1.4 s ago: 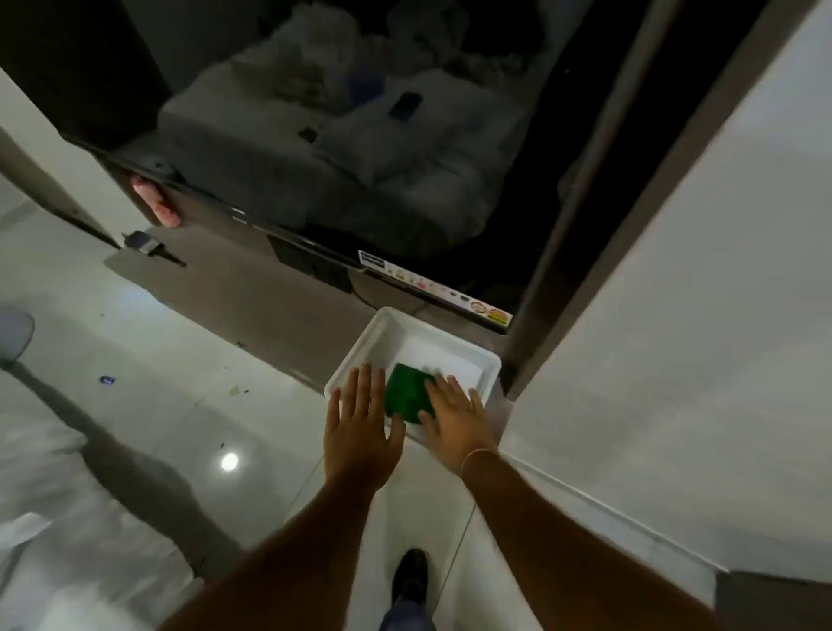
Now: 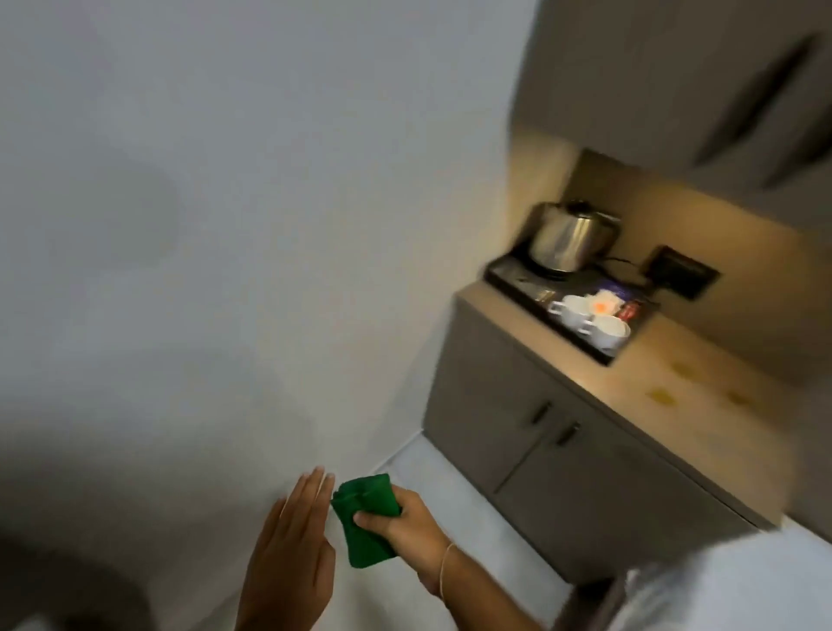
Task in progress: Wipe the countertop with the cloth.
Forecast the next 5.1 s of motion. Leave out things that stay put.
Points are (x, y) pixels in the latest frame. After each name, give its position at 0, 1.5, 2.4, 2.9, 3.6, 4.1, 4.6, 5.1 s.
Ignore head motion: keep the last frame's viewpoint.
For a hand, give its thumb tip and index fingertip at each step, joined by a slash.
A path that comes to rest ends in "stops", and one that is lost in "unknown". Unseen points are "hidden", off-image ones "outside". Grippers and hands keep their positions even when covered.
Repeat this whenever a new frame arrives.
green cloth: (367, 519) (750, 421) (657, 357) (665, 350) (747, 415) (777, 433) (642, 393) (613, 292)
left hand: (317, 551)/(333, 487) (613, 392)/(614, 371) (610, 397)/(609, 372) (608, 400)/(606, 372) (614, 398)/(606, 371) (614, 397)/(606, 370) (614, 387)/(609, 369) (568, 310)/(564, 279)
right hand: (356, 524)/(354, 500) (725, 425)/(759, 407) (644, 371)/(653, 340) (648, 363)/(656, 334) (730, 432)/(744, 396) (755, 445)/(772, 416) (646, 413)/(638, 381) (615, 313)/(617, 279)

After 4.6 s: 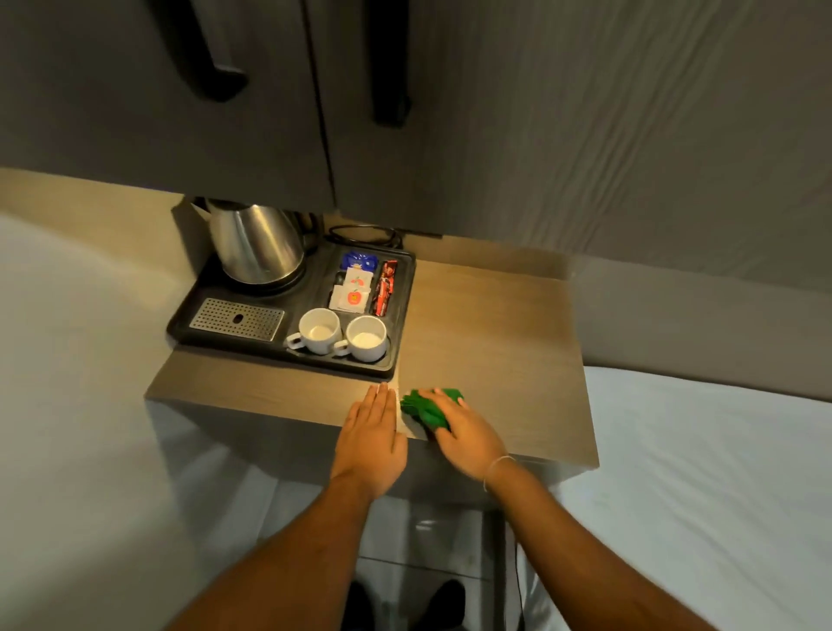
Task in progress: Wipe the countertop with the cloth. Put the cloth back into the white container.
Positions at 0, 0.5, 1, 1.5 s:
green cloth: (430, 407) (315, 345) outside hidden
left hand: (397, 428)/(388, 388) (273, 400)/(247, 348) outside unknown
right hand: (444, 431)/(422, 391) (336, 371)/(313, 318) outside unknown

